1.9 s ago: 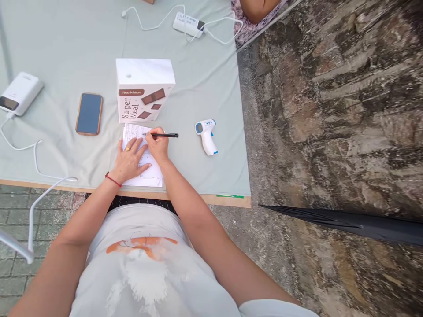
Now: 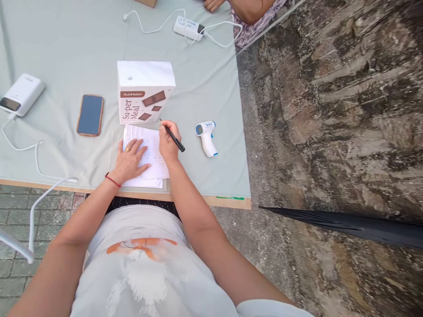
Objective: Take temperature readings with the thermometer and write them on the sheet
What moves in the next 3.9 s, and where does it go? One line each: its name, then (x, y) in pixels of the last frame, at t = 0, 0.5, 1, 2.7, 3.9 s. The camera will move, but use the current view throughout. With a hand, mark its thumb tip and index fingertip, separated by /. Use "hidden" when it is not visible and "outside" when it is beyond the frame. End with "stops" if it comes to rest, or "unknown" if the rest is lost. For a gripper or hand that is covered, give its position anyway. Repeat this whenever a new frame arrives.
white and blue infrared thermometer: (207, 137) (207, 137) (188, 123) (188, 130) (193, 138)
right hand: (161, 126)/(158, 126) (183, 133)/(184, 129) (182, 125)/(178, 131) (179, 136)/(188, 132) (169, 127)/(164, 123)

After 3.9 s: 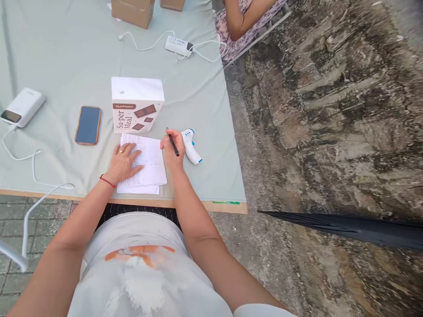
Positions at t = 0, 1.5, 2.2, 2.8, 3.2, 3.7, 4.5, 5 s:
black pen: (172, 143) (156, 147) (157, 148) (158, 147) (158, 147) (159, 147) (163, 154) (154, 154)
left hand: (142, 166)/(140, 153) (141, 166)/(140, 152) (142, 166)/(139, 151) (142, 165)/(139, 151) (141, 165)/(140, 151) (141, 165)/(140, 152) (137, 160)/(135, 153) (124, 129)/(113, 107)
right hand: (165, 135)/(161, 131) (143, 145)/(142, 146) (144, 145)/(143, 146) (146, 145)/(144, 146) (146, 145)/(144, 146) (147, 143)/(145, 146) (162, 149)/(156, 141) (162, 149)/(153, 142)

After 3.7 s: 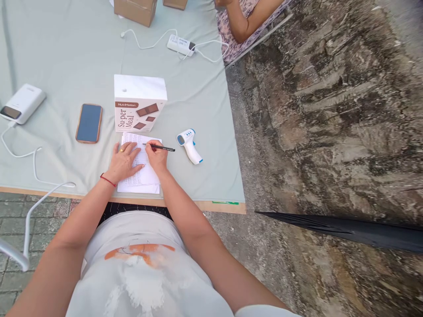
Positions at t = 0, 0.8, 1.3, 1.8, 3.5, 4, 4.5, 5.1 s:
black pen: (159, 146) (163, 153) (154, 153) stops
white and blue infrared thermometer: (189, 145) (189, 145) (189, 145) (189, 145) (147, 135) (154, 134) (177, 134) (183, 144)
left hand: (141, 165)/(140, 151) (137, 160)/(135, 152) (125, 128)/(113, 105) (127, 123)/(114, 107) (120, 121)/(119, 110) unknown
right hand: (147, 142)/(146, 145) (162, 149)/(156, 140) (162, 148)/(154, 142) (162, 148)/(153, 142) (144, 134)/(147, 145) (147, 137)/(149, 137) (169, 140)/(179, 136) (154, 146)/(157, 142)

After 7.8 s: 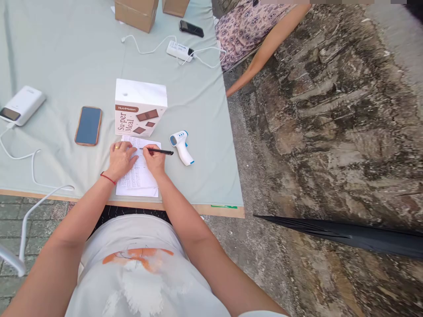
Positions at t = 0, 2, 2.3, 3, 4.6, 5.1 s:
black pen: (157, 151) (151, 160) (149, 158) (149, 158) (149, 158) (151, 163)
white and blue infrared thermometer: (182, 147) (182, 147) (180, 144) (145, 140) (176, 144) (177, 148)
left hand: (135, 156)/(136, 152) (120, 134)/(112, 115) unknown
right hand: (143, 147)/(144, 149) (157, 152)/(148, 146) (174, 149)/(182, 141) (140, 142)/(140, 146) (169, 150)/(177, 144) (147, 152)/(147, 146)

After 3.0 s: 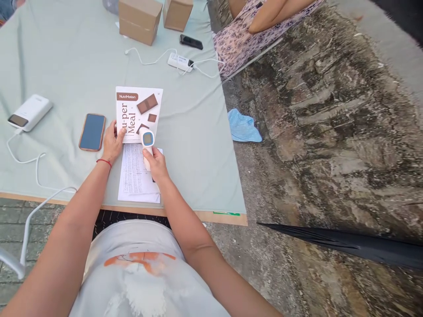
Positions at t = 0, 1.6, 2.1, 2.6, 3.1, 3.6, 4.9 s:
black pen: (151, 164) (151, 164) (153, 168) (158, 166) (163, 165) stops
white and blue infrared thermometer: (147, 146) (177, 150) (178, 154) stops
right hand: (143, 148)/(143, 152) (171, 155)/(178, 150) (149, 158)/(149, 151) unknown

